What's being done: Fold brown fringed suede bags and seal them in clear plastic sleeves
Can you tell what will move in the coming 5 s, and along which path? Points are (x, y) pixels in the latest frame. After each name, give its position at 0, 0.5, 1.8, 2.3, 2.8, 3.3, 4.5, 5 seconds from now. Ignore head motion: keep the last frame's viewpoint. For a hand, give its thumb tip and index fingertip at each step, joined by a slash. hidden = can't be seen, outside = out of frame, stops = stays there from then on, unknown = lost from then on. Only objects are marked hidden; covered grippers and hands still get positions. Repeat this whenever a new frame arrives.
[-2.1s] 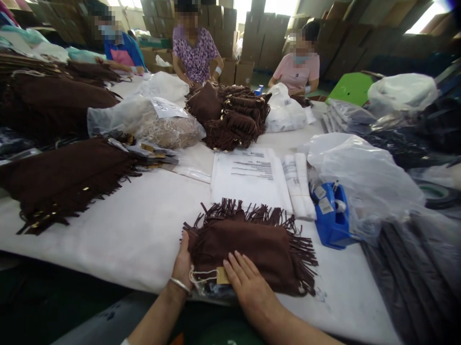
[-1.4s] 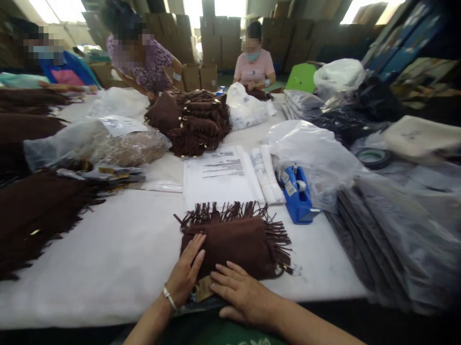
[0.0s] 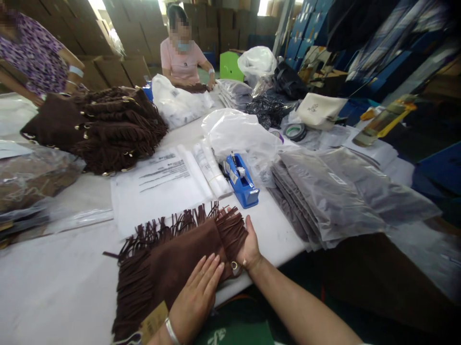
brown fringed suede bag: (180, 266) (161, 273) (164, 272) (155, 278) (155, 279) (156, 280) (154, 272) (154, 272)
right hand: (245, 216)/(219, 219) (205, 261)/(193, 249) (180, 274)/(163, 256) (163, 231)/(156, 228) (158, 284)/(148, 266) (140, 245)/(136, 241) (158, 208)/(160, 213) (156, 204)/(160, 207)

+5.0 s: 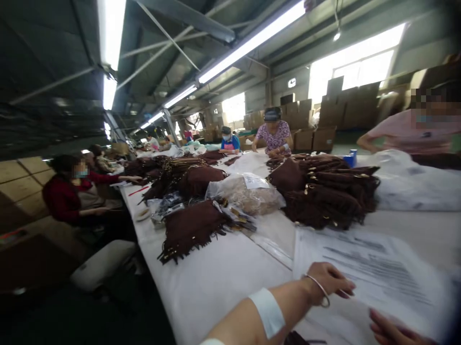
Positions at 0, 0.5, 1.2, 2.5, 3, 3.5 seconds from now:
clear plastic sleeve with printed text: (364, 283) (379, 286) (369, 280) outside outside outside
left hand: (364, 285)/(347, 289) (363, 289)/(357, 290) (325, 276)/(326, 281) (292, 339)/(299, 342) outside outside

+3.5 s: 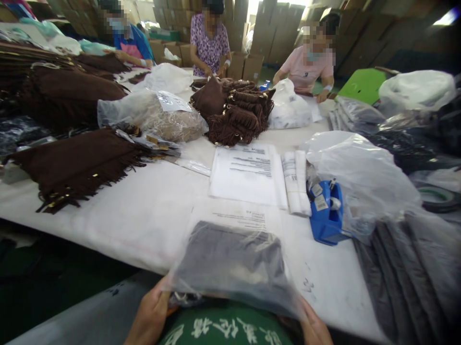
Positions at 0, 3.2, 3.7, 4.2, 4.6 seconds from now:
brown fringed suede bag: (232, 261) (264, 208) stops
clear plastic sleeve with printed text: (235, 254) (266, 207) stops
small translucent white packet: hidden hidden (389, 203) (309, 251) (304, 279)
right hand: (295, 305)/(289, 292) (381, 217)/(372, 199) (412, 198)/(384, 198) (307, 246)/(290, 253) (297, 275)/(282, 256)

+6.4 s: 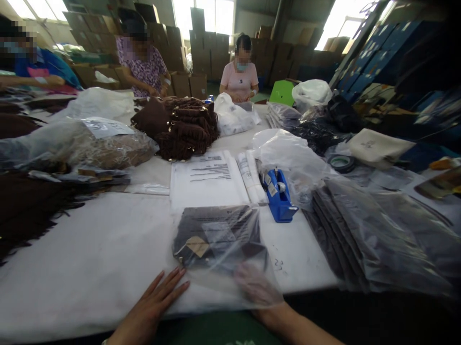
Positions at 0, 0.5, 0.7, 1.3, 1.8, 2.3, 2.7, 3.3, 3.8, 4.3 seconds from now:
brown fringed suede bag: (218, 238) (215, 227) (215, 227) (215, 227) (210, 227) (206, 246) (203, 246) (205, 244) (207, 243) (198, 244)
clear plastic sleeve with printed text: (220, 254) (218, 248) (218, 246) (214, 237) (209, 229) (206, 250) (202, 249) stops
piece of clear tape: hidden hidden hidden hidden hidden hidden hidden (294, 208) (297, 213) (216, 230)
left hand: (153, 303)/(187, 284) (159, 302)/(190, 285) (163, 311)/(184, 291) (166, 266)/(170, 262) (161, 255)/(165, 256) (170, 251)/(168, 240) (207, 253)/(201, 256) unknown
right hand: (245, 288)/(235, 274) (258, 308)/(243, 287) (265, 314)/(248, 291) (268, 267)/(253, 250) (259, 245)/(253, 243) (250, 248)/(251, 258) (264, 237)/(265, 247) (300, 211)/(295, 214) (299, 210)/(305, 201) (229, 249)/(219, 224)

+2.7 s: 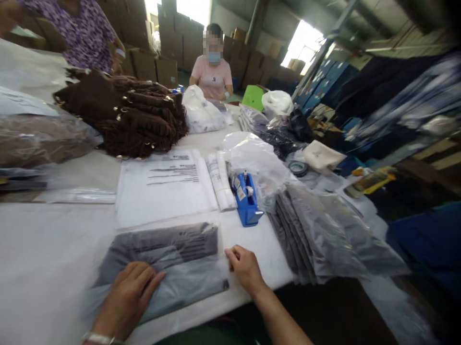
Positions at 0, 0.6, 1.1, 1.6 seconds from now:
piece of clear tape: hidden (263, 214) (265, 218) (179, 247)
right hand: (233, 247)/(233, 258) (268, 217)/(263, 219) (266, 216)/(272, 206) (193, 268)/(182, 240)

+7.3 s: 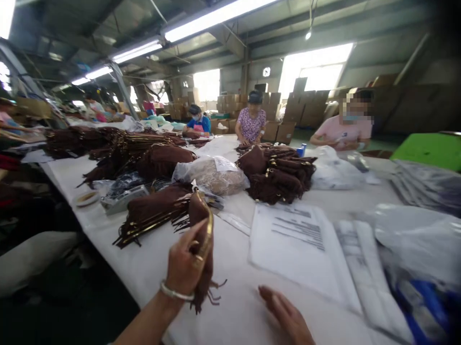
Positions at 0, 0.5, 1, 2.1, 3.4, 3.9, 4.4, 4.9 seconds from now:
brown fringed suede bag: (202, 244) (262, 333) (280, 265) outside outside stops
left hand: (208, 236)/(206, 222) (273, 342)/(278, 327) (231, 259)/(260, 262) (209, 280)/(211, 270) outside outside outside outside
right hand: (277, 296)/(263, 287) (277, 325)/(269, 312) (333, 319)/(299, 286) outside unknown

